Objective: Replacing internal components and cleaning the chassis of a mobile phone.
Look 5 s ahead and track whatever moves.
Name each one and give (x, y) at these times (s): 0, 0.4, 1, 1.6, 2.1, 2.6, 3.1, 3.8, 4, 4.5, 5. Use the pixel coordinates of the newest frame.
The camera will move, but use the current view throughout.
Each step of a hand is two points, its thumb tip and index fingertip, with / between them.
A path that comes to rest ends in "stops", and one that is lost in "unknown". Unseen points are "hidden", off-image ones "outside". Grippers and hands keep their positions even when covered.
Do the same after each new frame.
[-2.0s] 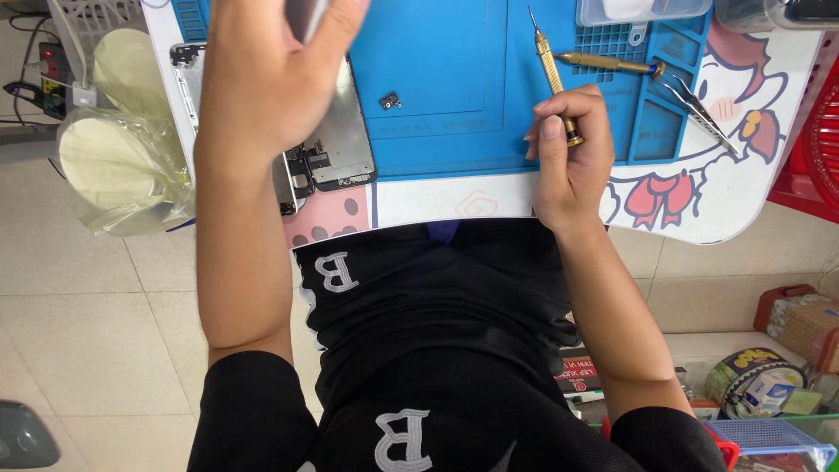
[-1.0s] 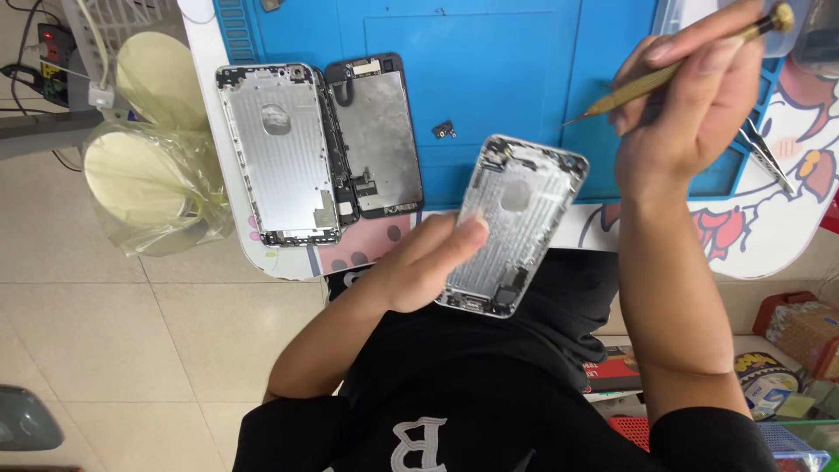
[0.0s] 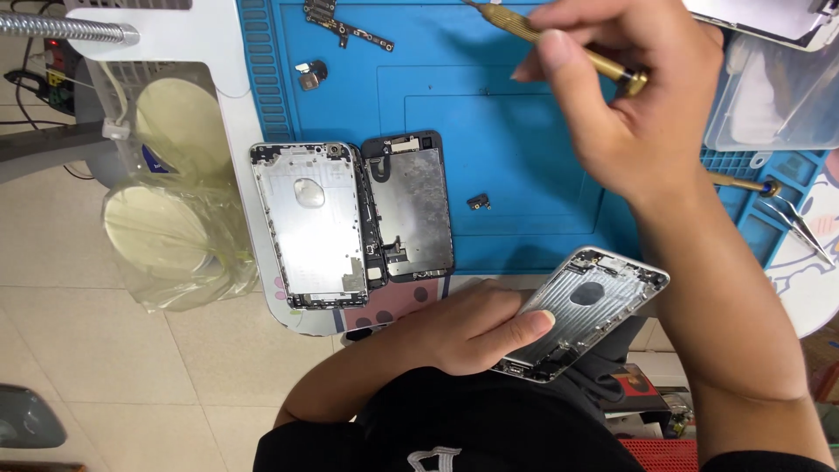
silver phone chassis with speaker module: (577, 315) (575, 306) (574, 306) (551, 246) (547, 248) (546, 239) stops
gold precision screwdriver: (557, 42) (502, 5) (520, 11) (696, 244) (664, 274) (657, 300) (636, 298) stops
left hand: (549, 318)/(535, 341) (536, 289)/(531, 325) (541, 294)/(543, 324) (569, 309)/(557, 274) (577, 325)/(512, 239) (568, 302)/(559, 277) (565, 288)/(556, 278) (556, 278)/(551, 275) (559, 279)/(552, 274) (560, 288)/(552, 281) (558, 290)/(551, 280)
right hand: (569, 50)/(560, 37) (508, 6)/outside (520, 9)/outside (700, 245)/(690, 230) (670, 270)/(655, 259) (646, 298)/(638, 280) (622, 290)/(625, 277) (620, 288)/(625, 277) (621, 288)/(624, 277) (621, 288)/(621, 277) (632, 290)/(626, 278)

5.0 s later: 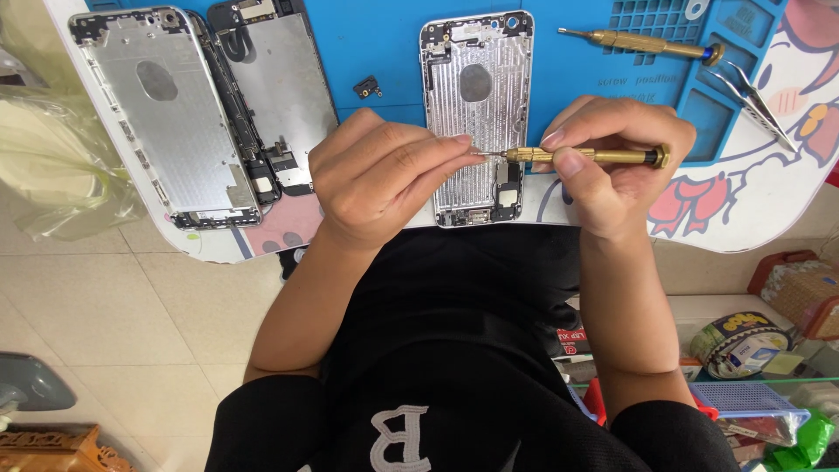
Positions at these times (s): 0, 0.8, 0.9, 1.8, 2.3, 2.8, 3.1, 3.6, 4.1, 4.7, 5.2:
silver phone chassis with speaker module: (477, 119) (477, 119) (477, 119) (477, 119) (472, 124) (487, 110) (478, 107) (481, 108) (463, 125) (448, 106) (459, 137)
gold precision screwdriver: (577, 156) (573, 153) (572, 154) (577, 152) (611, 129) (622, 126) (626, 129) (634, 124) (652, 121) stops
left hand: (481, 159)/(463, 138) (483, 154)/(464, 141) (483, 155)/(463, 142) (490, 174)/(446, 117) (532, 191)/(432, 55) (521, 191)/(458, 50) (495, 189)/(443, 50) (498, 187)/(438, 47) (484, 183)/(408, 86) (482, 180)/(377, 72) (413, 103)/(469, 67)
right hand: (564, 149)/(561, 143) (562, 148)/(559, 142) (561, 148)/(558, 136) (563, 143)/(561, 135) (625, 126)/(621, 109) (634, 124)/(630, 108) (638, 126)/(633, 109) (645, 121)/(638, 103) (678, 133)/(664, 114) (677, 130)/(664, 112) (681, 129)/(668, 108)

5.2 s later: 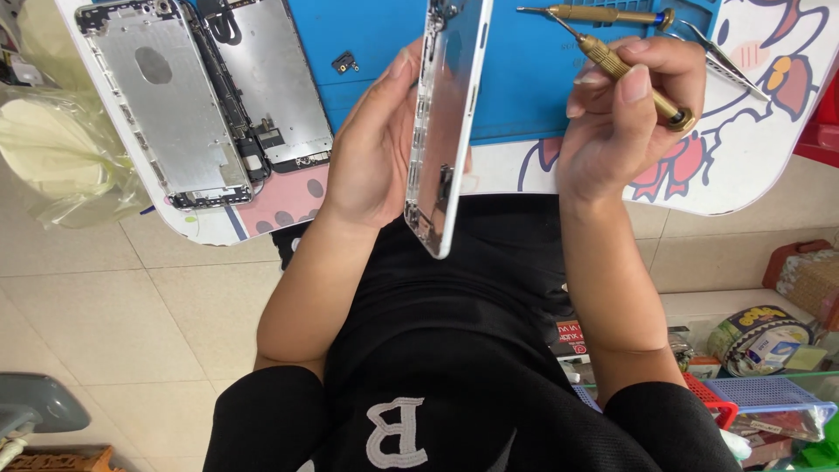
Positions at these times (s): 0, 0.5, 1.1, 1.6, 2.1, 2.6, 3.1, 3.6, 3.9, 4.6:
silver phone chassis with speaker module: (446, 115) (420, 78) (410, 93) (385, 60) (425, 81) (477, 111) (499, 125) (502, 117) (507, 104) (505, 100)
gold precision screwdriver: (621, 72) (622, 74) (619, 75) (615, 81) (613, 79) (556, 82) (520, 88) (516, 91) (522, 88) (523, 84)
small black flex cable: hidden hidden hidden (438, 25) (473, 97) (503, 146) (503, 176) (509, 164) (514, 146) (509, 135)
left hand: (395, 68)/(447, 40) (318, 51)/(452, 15) (353, 76)/(431, 31) (289, 6)/(421, 8) (334, 42)/(466, 26) (407, 90)/(448, 82) (411, 94)/(458, 90) (422, 89)/(473, 98) (435, 70)/(480, 77) (435, 66)/(487, 80)
right hand: (645, 79)/(634, 64) (644, 79)/(632, 68) (641, 78)/(631, 62) (633, 83)/(624, 65) (635, 84)/(626, 69) (547, 76)/(558, 69) (531, 100)/(527, 73) (530, 109)/(520, 78) (537, 115)/(537, 67) (537, 113)/(542, 67)

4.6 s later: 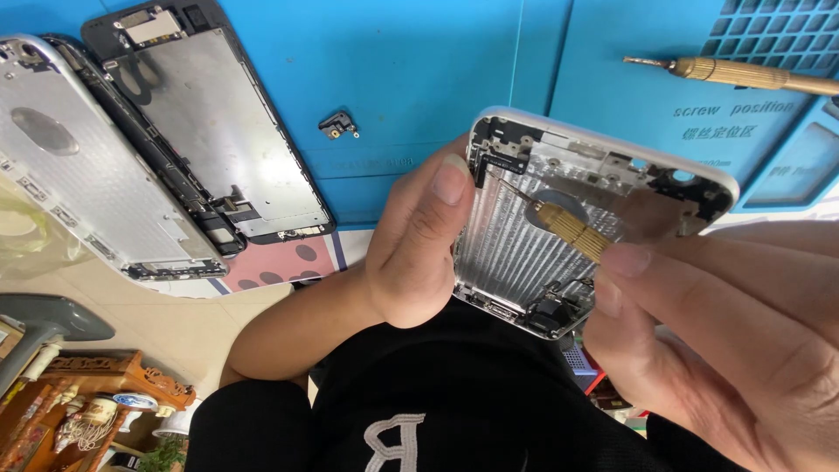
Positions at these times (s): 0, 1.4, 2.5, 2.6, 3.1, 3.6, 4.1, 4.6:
silver phone chassis with speaker module: (557, 226) (559, 233) (544, 240) (542, 246) (522, 259) (516, 253) (514, 248) (508, 250)
gold precision screwdriver: (593, 244) (584, 242) (594, 215) (602, 211) (600, 216) (595, 209) (575, 201) (558, 216)
small black flex cable: (554, 288) (468, 266) (449, 286) (445, 291) (436, 299) stops
left hand: (453, 169)/(534, 154) (458, 166)/(539, 166) (435, 174)/(511, 167) (434, 180)/(512, 171) (423, 187)/(502, 185) (424, 180)/(503, 181) (419, 174)/(498, 177) (412, 171)/(495, 172)
right hand: (605, 286)/(636, 256) (590, 290)/(611, 260) (599, 254)/(623, 207) (595, 254)/(633, 206) (594, 246)/(598, 219) (565, 227)/(585, 206) (544, 212)/(565, 183) (538, 237)/(570, 212)

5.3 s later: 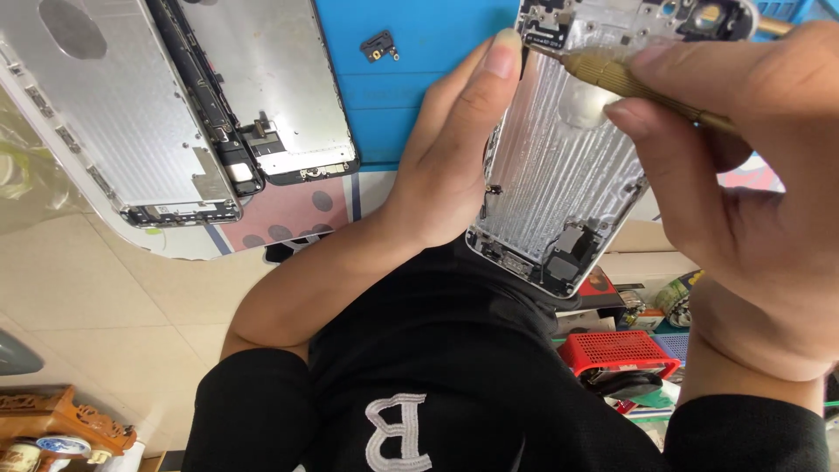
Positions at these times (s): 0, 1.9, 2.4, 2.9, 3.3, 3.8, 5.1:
silver phone chassis with speaker module: (577, 142) (328, 209) (352, 193) (465, 181) (490, 146) (538, 148) (548, 195)
gold precision screwdriver: (642, 89) hidden hidden hidden (798, 146) (608, 329) (596, 330)
small black flex cable: (490, 198) (320, 290) (349, 280) (415, 267) (442, 243) (477, 241) (539, 313)
left hand: (498, 54)/(559, 62) (216, 149)/(308, 144) (194, 174)/(323, 153) (389, 143)/(511, 88) (421, 106)/(531, 68) (464, 182)/(456, 84) (475, 167)/(541, 165)

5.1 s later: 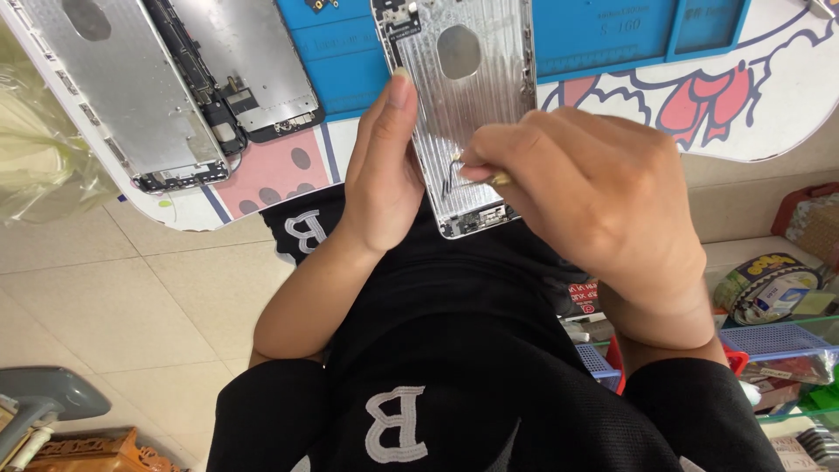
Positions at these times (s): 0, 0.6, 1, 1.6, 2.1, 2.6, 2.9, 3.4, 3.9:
silver phone chassis with speaker module: (461, 102) (477, 39) outside (428, 157) (452, 227) (462, 257) (461, 277) stops
gold precision screwdriver: (501, 178) (678, 85) (688, 86) (714, 129) (501, 265) (521, 275) (540, 286) (525, 272) (563, 267)
small black flex cable: (451, 173) (592, 73) (607, 72) (634, 110) (458, 227) (449, 237) (457, 246) (460, 238) (469, 230)
left hand: (392, 81)/(453, 82) outside outside (362, 158)/(484, 83) (371, 205)/(471, 202) (384, 225)/(496, 219) (376, 227)/(525, 268) (381, 237)/(515, 262) (378, 241)/(523, 254)
right hand: (487, 164)/(492, 150) (602, 72)/(633, 62) (619, 72)/(646, 76) (640, 106)/(669, 110) (456, 239)/(470, 238) (471, 246)/(468, 227) (494, 274)/(481, 240) (475, 266)/(487, 244) (500, 249)/(505, 226)

